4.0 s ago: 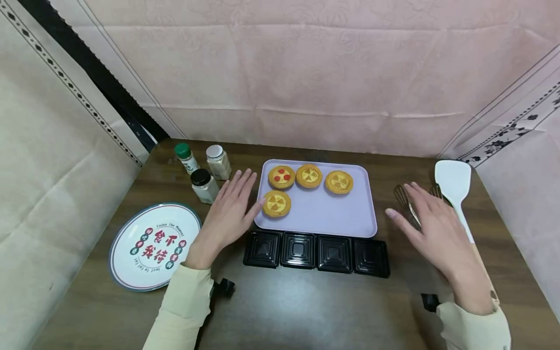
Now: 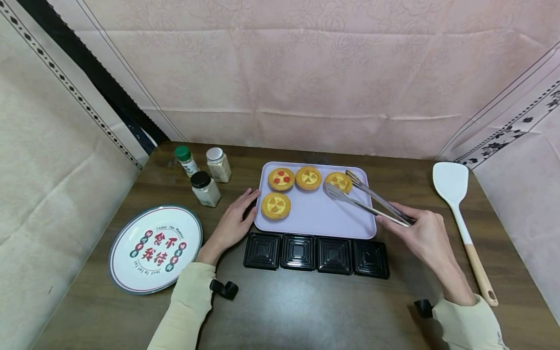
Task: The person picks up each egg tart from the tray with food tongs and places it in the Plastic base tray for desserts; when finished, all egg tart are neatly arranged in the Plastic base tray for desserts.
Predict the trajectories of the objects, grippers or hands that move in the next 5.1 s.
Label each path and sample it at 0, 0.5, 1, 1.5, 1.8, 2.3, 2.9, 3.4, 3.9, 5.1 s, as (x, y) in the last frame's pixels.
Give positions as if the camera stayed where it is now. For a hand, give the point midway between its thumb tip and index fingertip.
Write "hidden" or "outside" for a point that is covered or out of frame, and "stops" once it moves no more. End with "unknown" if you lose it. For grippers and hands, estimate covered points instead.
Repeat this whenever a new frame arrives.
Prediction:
metal food tongs: (371, 202) (340, 217) (307, 250) (309, 252) (309, 252) (308, 252) (339, 195) (337, 193) (336, 193) (345, 194)
egg tart with yellow topping: (338, 184) (294, 199) (262, 242) (263, 247) stops
right hand: (383, 211) (356, 227) (325, 257) (323, 259) (323, 259) (324, 258) (352, 206) (350, 202) (349, 203) (361, 203)

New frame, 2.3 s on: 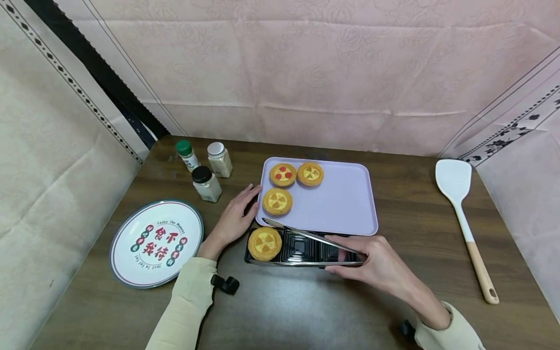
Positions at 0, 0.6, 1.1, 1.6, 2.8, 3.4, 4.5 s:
metal food tongs: (313, 251) (343, 193) (341, 190) (340, 190) (351, 190) (359, 239) (354, 254)
egg tart with yellow topping: (310, 174) (310, 174) (310, 174) (310, 174) (314, 169) (302, 223) (299, 246)
right hand: (326, 255) (354, 204) (352, 199) (352, 200) (364, 200) (375, 244) (369, 259)

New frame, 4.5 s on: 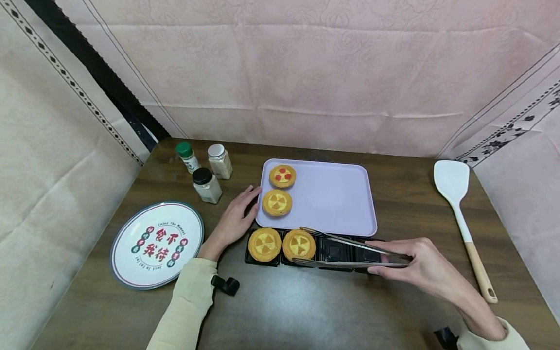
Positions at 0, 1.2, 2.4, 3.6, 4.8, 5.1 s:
metal food tongs: (353, 254) (332, 196) (311, 184) (312, 181) (394, 249) (392, 261)
egg tart with red topping: (282, 176) (282, 176) (282, 176) (283, 173) (338, 229) (336, 243)
right hand: (369, 258) (345, 206) (320, 192) (322, 190) (415, 257) (411, 268)

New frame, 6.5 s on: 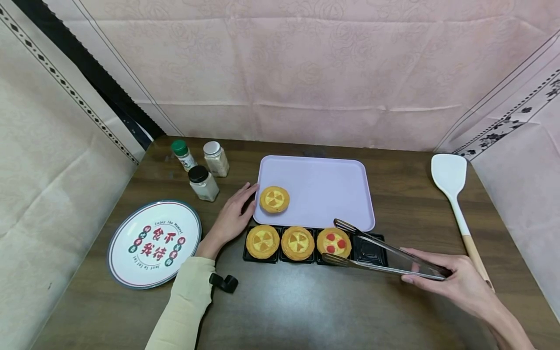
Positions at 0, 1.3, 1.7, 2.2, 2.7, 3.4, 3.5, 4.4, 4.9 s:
metal food tongs: (388, 259) (315, 212) (313, 212) (313, 212) (357, 213) (440, 259) (442, 263) (437, 272) (433, 216)
egg tart with yellow topping: (275, 199) (275, 199) (275, 199) (275, 200) (304, 189) (371, 228) (372, 234) (369, 245) (370, 248)
right hand: (406, 264) (329, 221) (326, 221) (327, 221) (370, 221) (464, 273) (465, 277) (461, 282) (453, 228)

